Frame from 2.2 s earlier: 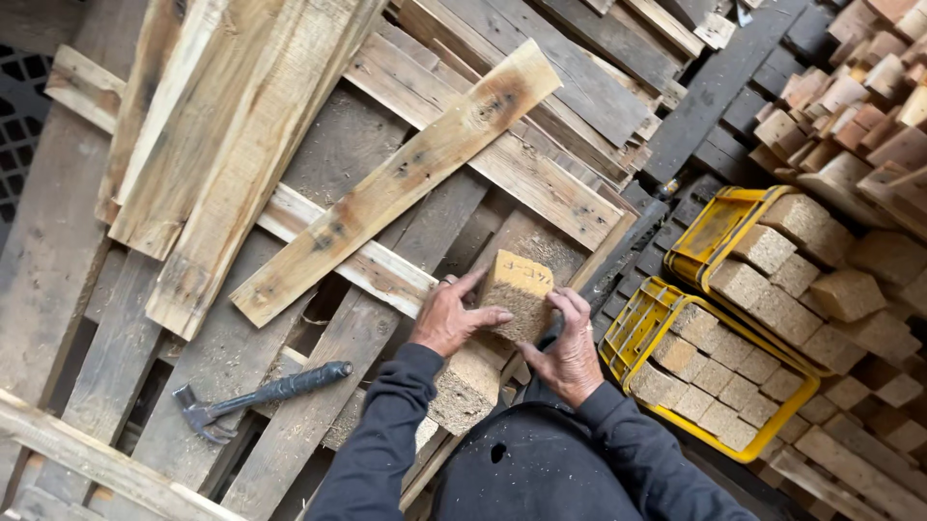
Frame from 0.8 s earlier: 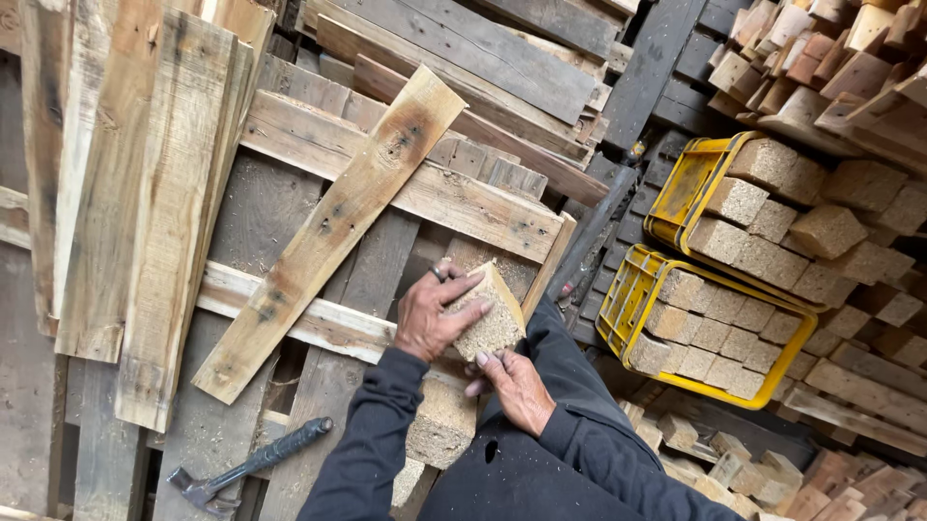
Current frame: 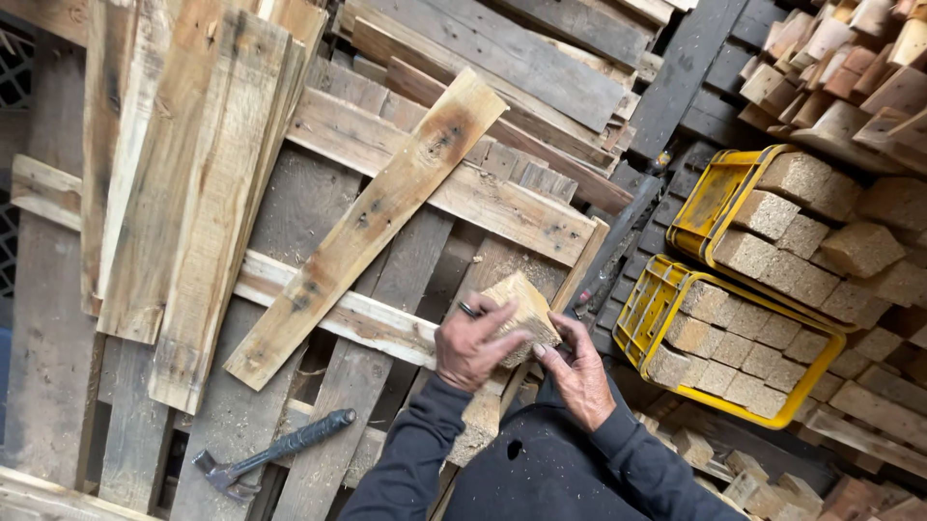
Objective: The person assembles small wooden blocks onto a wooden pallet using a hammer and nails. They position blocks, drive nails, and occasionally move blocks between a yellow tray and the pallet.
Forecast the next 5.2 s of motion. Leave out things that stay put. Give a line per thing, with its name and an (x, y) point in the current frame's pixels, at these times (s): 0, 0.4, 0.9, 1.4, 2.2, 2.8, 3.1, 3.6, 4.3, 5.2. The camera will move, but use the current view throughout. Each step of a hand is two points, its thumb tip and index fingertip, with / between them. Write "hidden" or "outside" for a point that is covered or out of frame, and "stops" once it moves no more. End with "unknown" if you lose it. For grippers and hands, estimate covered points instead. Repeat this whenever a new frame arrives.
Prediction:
chipboard block: (517, 314) (507, 336) (531, 328) (506, 310) stops
chipboard block: (477, 420) (477, 420) (477, 420) (477, 420) (458, 410) (447, 424) (449, 418) (417, 454) stops
chipboard block: (382, 474) (382, 474) hidden hidden (405, 452) (411, 504) outside outside stops
light wooden plank with dark knot: (366, 229) (366, 229) (366, 229) (366, 229) (366, 229) (366, 229) (366, 229) (366, 229) (379, 345) (455, 418)
handful of nails: hidden hidden hidden hidden hidden hidden hidden (379, 463) outside hidden
left hand: (525, 342)/(508, 307) (529, 350)/(509, 326) (553, 269)/(517, 283) (453, 223)/(468, 234) (433, 482)/(355, 442) outside/(367, 492) outside/(342, 511) (363, 454)/(372, 452) (380, 506)/(402, 495) (465, 477)/(415, 446)
right hand: (535, 359)/(554, 319) (532, 364)/(541, 335) (533, 355)/(542, 353) (553, 352)/(557, 351) (444, 459)/(426, 427) (464, 445)/(467, 387) (479, 439)/(470, 376) (390, 341)/(376, 288) (395, 343)/(350, 340) (497, 249)/(494, 224)

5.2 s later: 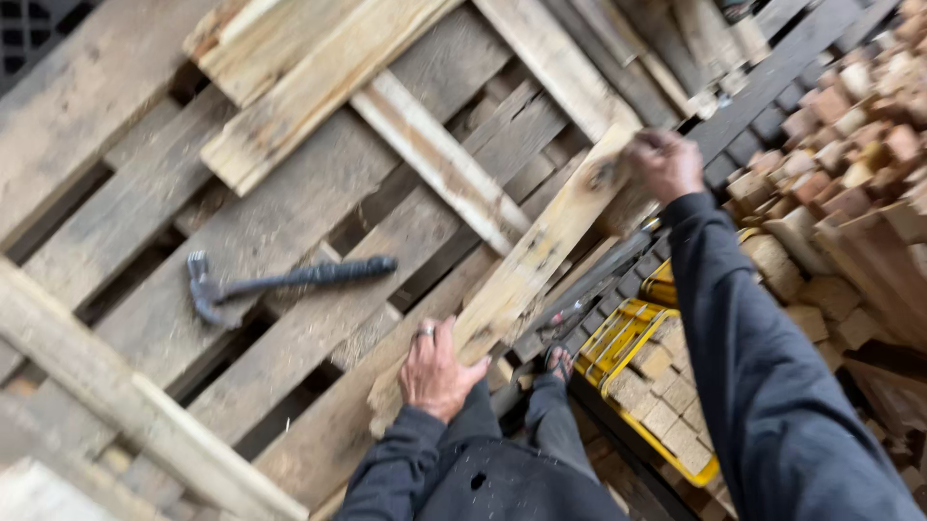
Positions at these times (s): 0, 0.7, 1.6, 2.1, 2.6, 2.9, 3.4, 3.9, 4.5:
light wooden plank with dark knot: (514, 282) (523, 299) (512, 308) (519, 293) (519, 293) (519, 293) (519, 293) (504, 301) (507, 306)
claw hammer with black grip: (282, 281) (282, 281) (282, 281) (282, 281) (269, 267) (258, 268) (624, 304) (660, 335) (705, 304)
handful of nails: hidden hidden hidden hidden (346, 331) (341, 337) (515, 334) (578, 204) hidden
left hand: (485, 363)/(448, 318) (549, 308)/(518, 260) (603, 257)/(573, 226) (507, 220)/(505, 224) (321, 312)/(328, 303) (315, 319)/(324, 310) (503, 301)/(516, 311) (596, 209)/(592, 206) (622, 213)/(622, 202)
right hand: (622, 131)/(622, 115) (650, 190)/(644, 179) (641, 207)/(637, 194) (667, 196)/(675, 177) (342, 272)/(316, 242) (331, 283)/(333, 250) (597, 366)/(598, 352) (635, 382)/(631, 366) (679, 357)/(665, 350)

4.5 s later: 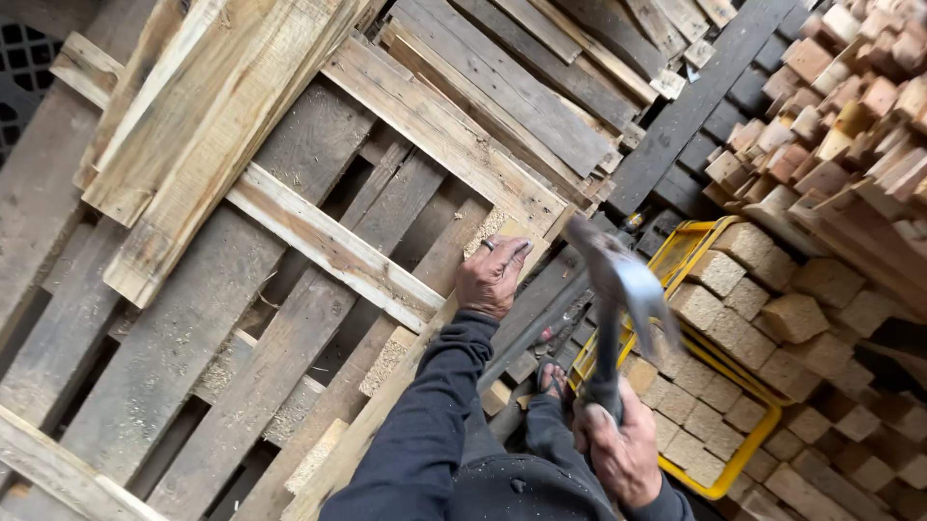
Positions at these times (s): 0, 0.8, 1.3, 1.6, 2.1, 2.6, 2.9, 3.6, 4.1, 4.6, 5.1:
claw hammer with black grip: (608, 347) (603, 363) (583, 349) (570, 336) (581, 329) (592, 312) (823, 428) (574, 321) (560, 305) (551, 322) (552, 321)
handful of nails: hidden hidden hidden hidden hidden (449, 247) (451, 238) (444, 255) (440, 267) (462, 302) (473, 277)
left hand: (525, 250)/(523, 239) (530, 288)/(481, 253) (522, 280)/(475, 254) (525, 274)/(483, 252) (535, 270)/(491, 248) (452, 231)/(452, 225) (448, 235)/(450, 225) (443, 222)/(444, 220) (427, 241)/(432, 233) (445, 267)/(457, 264) (460, 285)/(457, 284)
right hand: (588, 408)/(583, 396) (584, 413)/(571, 390) (569, 404)/(559, 402) (561, 385)/(557, 390) (577, 380)/(574, 391) (590, 344)/(593, 368) outside/(818, 450) (575, 352)/(580, 368) (557, 341)/(560, 357) (543, 355)/(539, 360) (549, 364)/(550, 362)

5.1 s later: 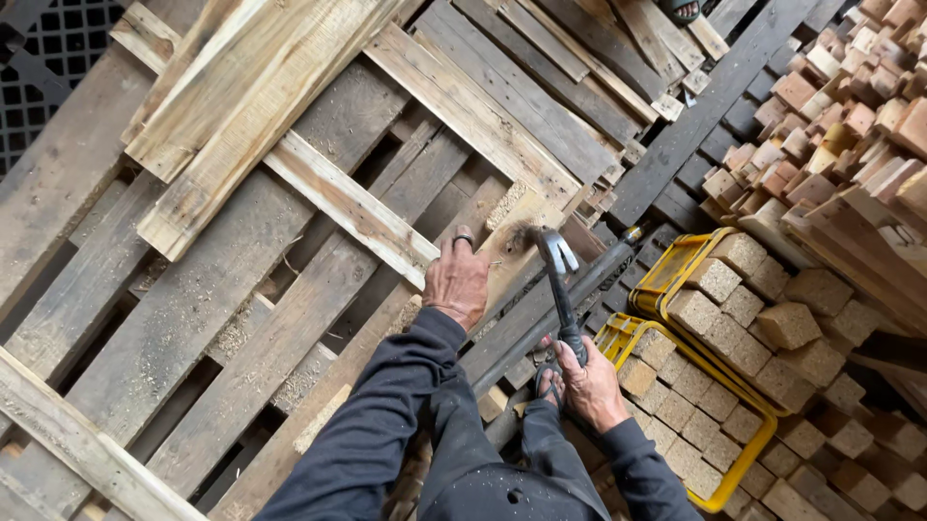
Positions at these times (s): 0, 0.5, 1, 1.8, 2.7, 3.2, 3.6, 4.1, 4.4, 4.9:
light wooden plank with dark knot: (427, 330) (401, 346) stops
claw hammer with black grip: (562, 301) (575, 302) (581, 281) (773, 241) (891, 229) (828, 235) (604, 264) (786, 311) (576, 272) (460, 245)
handful of nails: (491, 255) (502, 233) (480, 224) (443, 208) (440, 205) (441, 202) (439, 203) (437, 205) (446, 200) (396, 309)
left hand: (477, 264)/(474, 262) (517, 225)/(513, 214) (521, 220)/(517, 213) (451, 211)/(438, 191) (446, 203)/(436, 187) (442, 194)/(441, 190) (443, 193)/(444, 188) (438, 204)/(433, 189) (445, 201)/(442, 185) (387, 303)/(381, 283)
right hand: (557, 344)/(557, 345) (566, 349)/(570, 362) (575, 335)/(577, 346) (904, 240)/(817, 244) (903, 225)/(851, 237) (789, 227)/(754, 238) (595, 315)/(600, 336) (873, 326)/(772, 317) (570, 307)/(573, 321) (467, 300)/(482, 296)

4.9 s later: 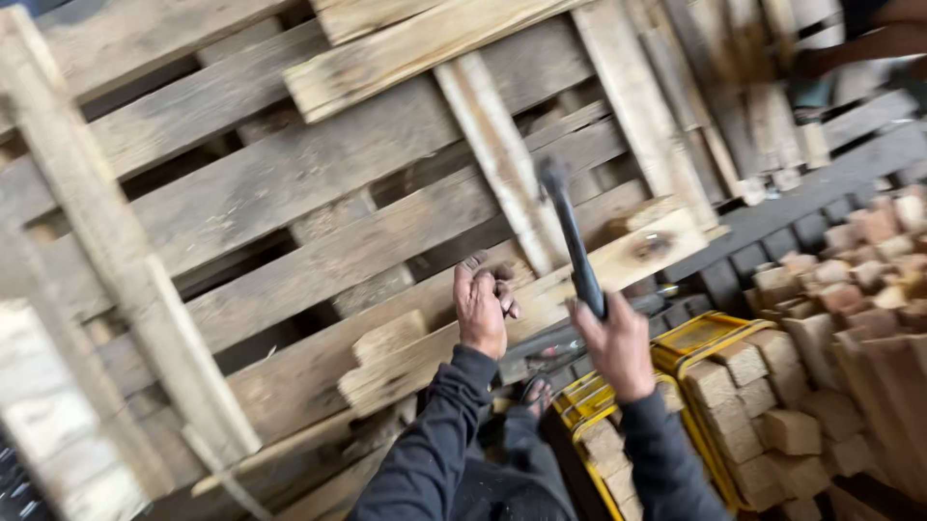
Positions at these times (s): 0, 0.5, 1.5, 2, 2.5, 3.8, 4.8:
claw hammer with black grip: (575, 249) (500, 215) (491, 226) (491, 226) (491, 226) (545, 263) (558, 401)
handful of nails: (495, 282) hidden hidden hidden hidden (472, 323) hidden
left hand: (491, 273)/(490, 252) (513, 365)/(479, 303) (496, 360)/(481, 306) (503, 359)/(482, 311) (508, 358)/(486, 308) (469, 326)/(476, 316) (425, 296)/(407, 271)
right hand: (575, 304)/(586, 306) (563, 264)/(569, 253) (479, 340)/(559, 301) (485, 338)/(556, 304) (489, 346)/(556, 308) (575, 325)/(590, 302) (576, 451)/(584, 437)

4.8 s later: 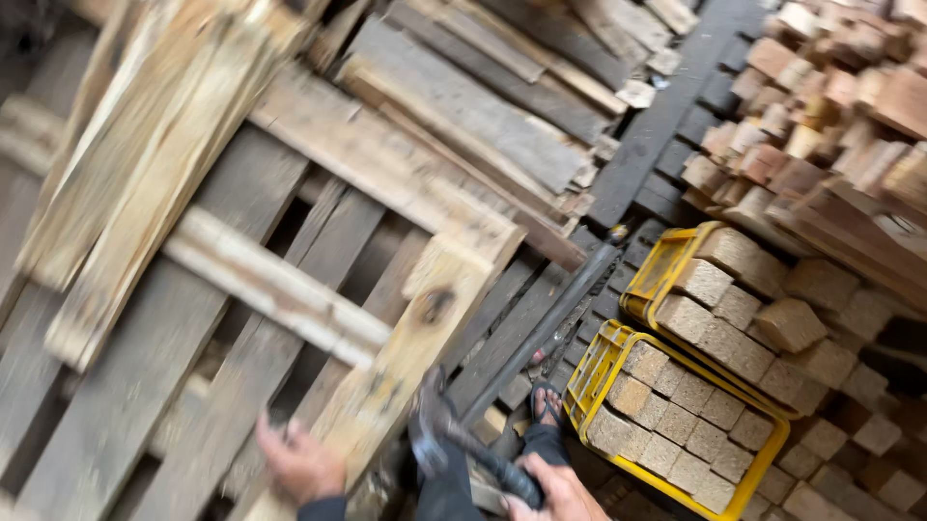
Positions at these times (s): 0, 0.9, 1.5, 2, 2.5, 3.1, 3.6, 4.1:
light wooden plank with dark knot: (380, 391) (380, 391) (380, 391) (340, 414) (338, 415) (328, 417) (325, 414) hidden
claw hammer with black grip: (475, 452) (475, 385) (416, 432) (417, 425) (411, 435) (432, 403) (435, 386) (201, 484)
left hand: (295, 423)/(264, 412) (356, 379)/(350, 371) (375, 363)/(367, 354) (311, 397)/(243, 390) (310, 394)/(240, 381) (302, 398)/(233, 382) (272, 383)/(226, 366) outside
right hand: (512, 496)/(516, 475) (503, 420)/(514, 429) (460, 461)/(475, 466) (462, 442)/(478, 451) (458, 442)/(468, 444) (467, 424)/(485, 428) (466, 412)/(482, 424) (245, 509)/(264, 477)

